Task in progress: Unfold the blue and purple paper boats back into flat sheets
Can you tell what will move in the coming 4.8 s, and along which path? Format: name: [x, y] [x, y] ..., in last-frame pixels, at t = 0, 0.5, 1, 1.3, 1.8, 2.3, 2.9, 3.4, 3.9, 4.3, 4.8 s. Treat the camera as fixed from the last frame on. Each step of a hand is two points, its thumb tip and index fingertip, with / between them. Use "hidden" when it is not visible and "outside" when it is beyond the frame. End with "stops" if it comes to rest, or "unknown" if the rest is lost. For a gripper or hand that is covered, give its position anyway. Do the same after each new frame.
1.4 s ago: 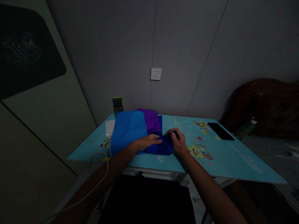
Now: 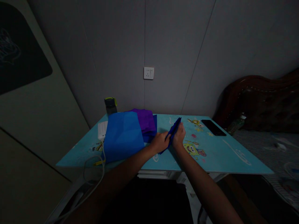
dark blue paper boat: [172, 133] [169, 131] [167, 130] [164, 126] [164, 123] [168, 125] [170, 126] [172, 129] [164, 123] [161, 125] [162, 125]
left hand: [170, 136]/[170, 140] [170, 136]/[169, 138] [171, 138]/[171, 142] [169, 134]/[168, 135] [170, 136]/[168, 138] [172, 140]/[169, 142] [173, 142]/[170, 147] [173, 143]/[171, 144] [170, 135]/[167, 131] [166, 132]/[163, 130] [163, 129]/[162, 132]

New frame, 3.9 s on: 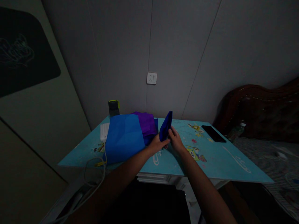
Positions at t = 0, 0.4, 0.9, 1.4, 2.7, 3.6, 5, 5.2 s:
dark blue paper boat: [166, 127] [163, 129] [164, 129] [164, 130] [156, 124] [156, 129] [156, 131] [155, 131]
left hand: [171, 139]/[168, 135] [167, 136]/[164, 134] [165, 133]/[163, 136] [161, 135]/[162, 136] [156, 125]/[153, 122] [142, 123]/[143, 122] [144, 127]/[146, 124] [143, 127]/[146, 124]
right hand: [168, 130]/[167, 126] [167, 130]/[164, 131] [168, 130]/[165, 130] [167, 133]/[164, 133] [162, 137]/[161, 134] [173, 128]/[171, 126] [170, 129]/[169, 127] [170, 129]/[168, 127]

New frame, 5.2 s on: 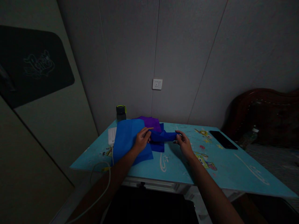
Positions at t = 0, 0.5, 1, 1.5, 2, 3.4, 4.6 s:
dark blue paper boat: [163, 136] [162, 136] [162, 135] [163, 131] [163, 131] [163, 136] [164, 143]
left hand: [151, 132]/[153, 129] [149, 130]/[152, 128] [149, 129]/[151, 127] [151, 130]/[151, 126] [151, 131]/[151, 127] [157, 137]/[158, 130] [162, 145]/[160, 131]
right hand: [177, 135]/[175, 132] [176, 135]/[175, 132] [178, 134]/[178, 129] [178, 134]/[179, 128] [180, 134]/[179, 130] [167, 144]/[168, 144] [168, 142]/[166, 143]

